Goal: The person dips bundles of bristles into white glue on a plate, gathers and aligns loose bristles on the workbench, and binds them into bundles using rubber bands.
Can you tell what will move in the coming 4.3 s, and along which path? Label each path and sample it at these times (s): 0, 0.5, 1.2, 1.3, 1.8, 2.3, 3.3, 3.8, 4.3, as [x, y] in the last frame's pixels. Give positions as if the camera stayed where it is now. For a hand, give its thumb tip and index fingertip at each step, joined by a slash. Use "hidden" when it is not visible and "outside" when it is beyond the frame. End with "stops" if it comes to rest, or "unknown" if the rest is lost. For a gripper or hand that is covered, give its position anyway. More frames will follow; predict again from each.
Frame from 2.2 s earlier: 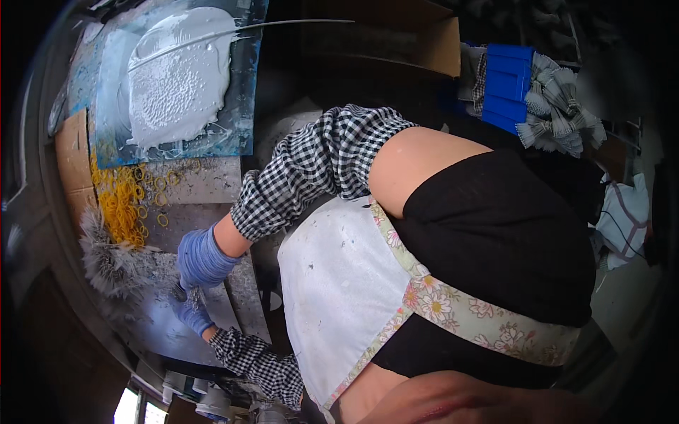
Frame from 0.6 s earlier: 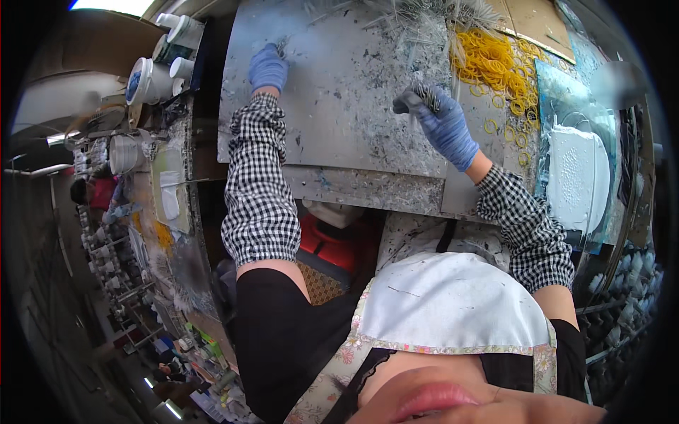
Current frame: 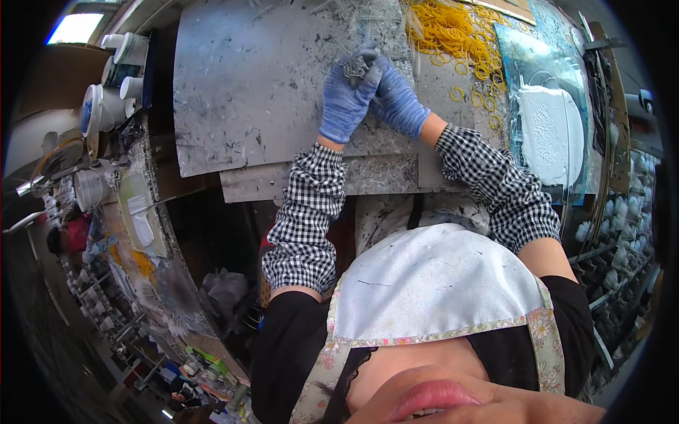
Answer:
bundle of gray bristles: [355, 69] [338, 95] [235, 46] [248, 40] [275, 30] [294, 48] [288, 99] [262, 98] [374, 65]
left hand: [379, 70]/[366, 47] [380, 103]/[359, 75] [232, 49]/[238, 30] [238, 41]/[251, 21] [264, 26]/[276, 7] [278, 43]/[286, 22] [280, 118]/[275, 85] [266, 116]/[252, 95] [401, 92]/[398, 58]
right hand: [351, 97]/[348, 61] [330, 103]/[311, 80] outside outside [270, 3]/[273, 2] [280, 5]/outside [314, 31]/[314, 29] [336, 63]/[323, 52] [416, 65]/[418, 38]

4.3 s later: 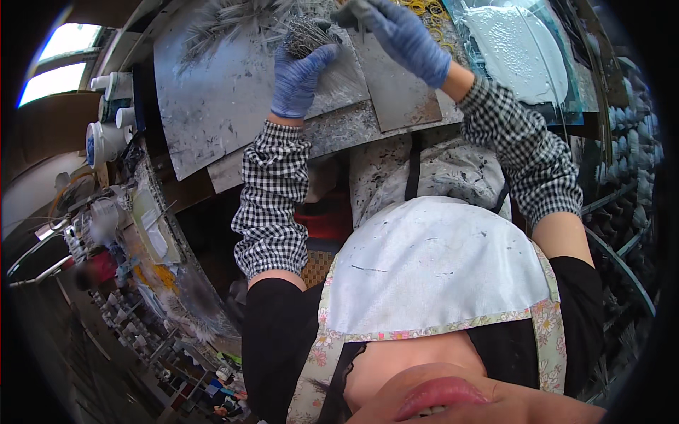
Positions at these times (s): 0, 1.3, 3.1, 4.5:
bundle of gray bristles: [308, 37] [384, 72] [416, 124] [375, 158]
left hand: [336, 50]/[327, 27] [414, 71]/[389, 41] [432, 167]/[410, 126] [396, 170]/[398, 170]
right hand: [351, 30]/[347, 8] [396, 118]/[387, 37] [418, 175]/[402, 134] [454, 153]/[448, 153]

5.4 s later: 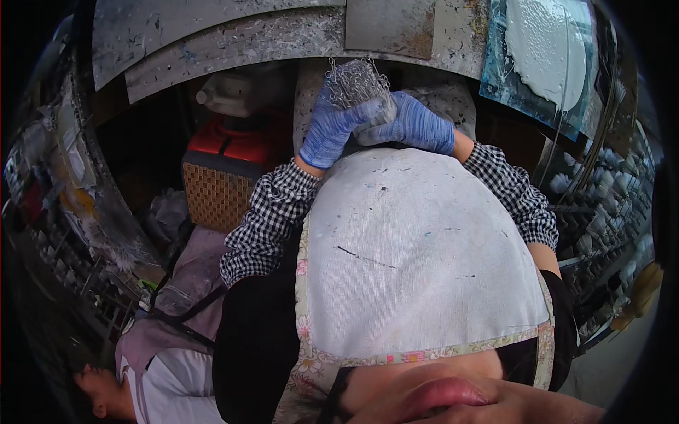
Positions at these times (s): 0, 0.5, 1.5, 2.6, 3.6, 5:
bundle of gray bristles: [359, 89] [358, 90] [369, 77] [389, 4] outside [408, 38]
left hand: [379, 107]/[365, 69] [383, 97]/[374, 72] [402, 90]/[385, 62] outside [451, 21]/outside [374, 91]/outside
right hand: [363, 142]/[360, 117] [387, 149]/[359, 93] [405, 99]/[406, 63] [341, 9]/outside [395, 65]/outside [379, 89]/[376, 42]

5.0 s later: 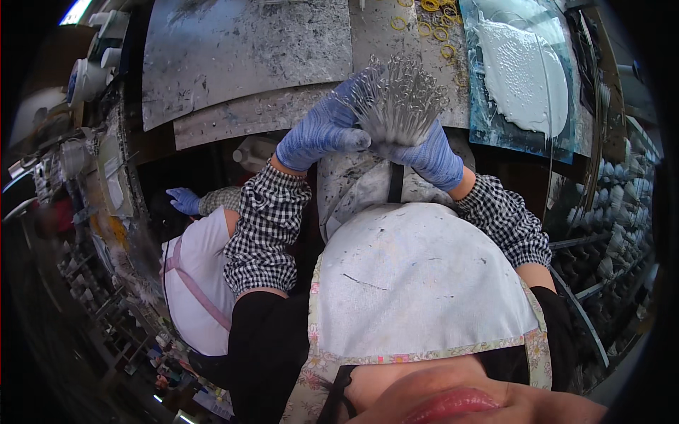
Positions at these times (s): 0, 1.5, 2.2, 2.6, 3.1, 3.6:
bundle of gray bristles: [397, 104] hidden hidden hidden [402, 68] [389, 91]
left hand: [372, 143]/[380, 70] [417, 88]/[408, 65] [413, 81]/[403, 57] [422, 75]/[412, 51] [422, 74]/[404, 54] [416, 97]/[403, 78]
right hand: [382, 147]/[377, 111] [335, 86]/[320, 34] [348, 170]/[270, 120] [355, 137]/[295, 75] [383, 107]/[387, 56] [386, 140]/[395, 57]

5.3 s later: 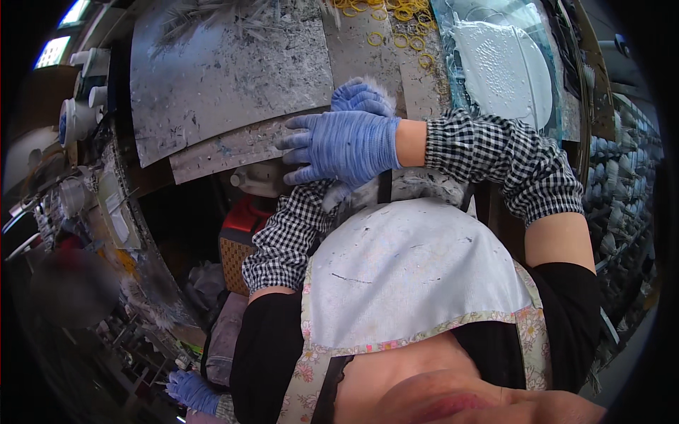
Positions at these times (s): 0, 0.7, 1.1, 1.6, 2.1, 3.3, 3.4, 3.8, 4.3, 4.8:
bundle of gray bristles: hidden hidden hidden [396, 86] [410, 94] [430, 148] [435, 143] [436, 119] [409, 96] [430, 83]
left hand: [332, 92]/[338, 76] [407, 96]/[394, 67] [422, 87]/[420, 67] [412, 90]/[397, 77] [431, 118]/[413, 86] [426, 203]/[454, 146] [434, 192]/[454, 144] [450, 143]/[443, 114] [435, 112]/[422, 87] [251, 94]/[329, 44]
right hand: [304, 143]/[273, 97] [314, 146]/[278, 99] [346, 150]/[303, 86] [387, 81]/[389, 52] [395, 133]/[394, 91] [406, 173]/[396, 125] [406, 173]/[396, 119] [409, 153]/[413, 80] [391, 111]/[400, 63] [409, 127]/[404, 102]

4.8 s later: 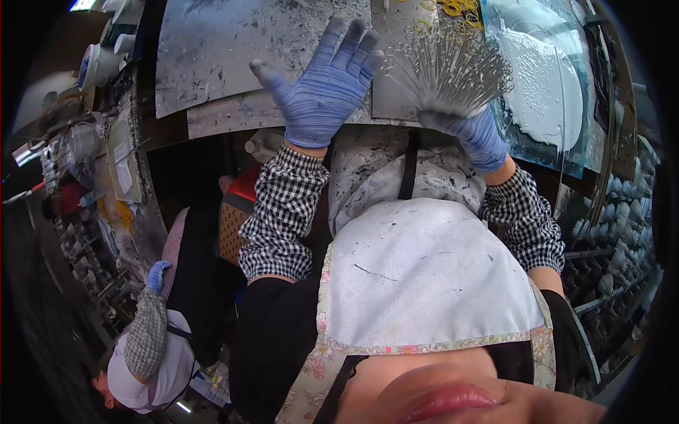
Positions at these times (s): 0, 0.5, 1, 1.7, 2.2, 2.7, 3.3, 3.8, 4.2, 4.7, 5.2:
bundle of gray bristles: [451, 76] [416, 101] [437, 121] hidden hidden hidden [414, 64] [417, 82] [394, 76] [364, 76] [374, 51]
yellow rubber band: hidden hidden hidden hidden hidden hidden hidden hidden hidden [409, 82] [376, 71]
left hand: [250, 65]/[344, 23] [424, 143]/[424, 64] [466, 114]/[470, 107] [432, 99]/[423, 73] [419, 134]/[408, 97] [401, 115]/[401, 89] [436, 72]/[431, 50] [438, 81]/[434, 72] [425, 79]/[421, 69] [396, 79]/[387, 68] [427, 102]/[414, 76]
right hand: [423, 121]/[421, 94] [398, 152]/[389, 106] [416, 130]/[439, 45] [396, 53]/[371, 3] [350, 148]/[319, 92] [332, 152]/[309, 108] [357, 9]/outside outside [434, 12]/[434, 5] [451, 96]/[438, 100] [379, 105]/[379, 44]

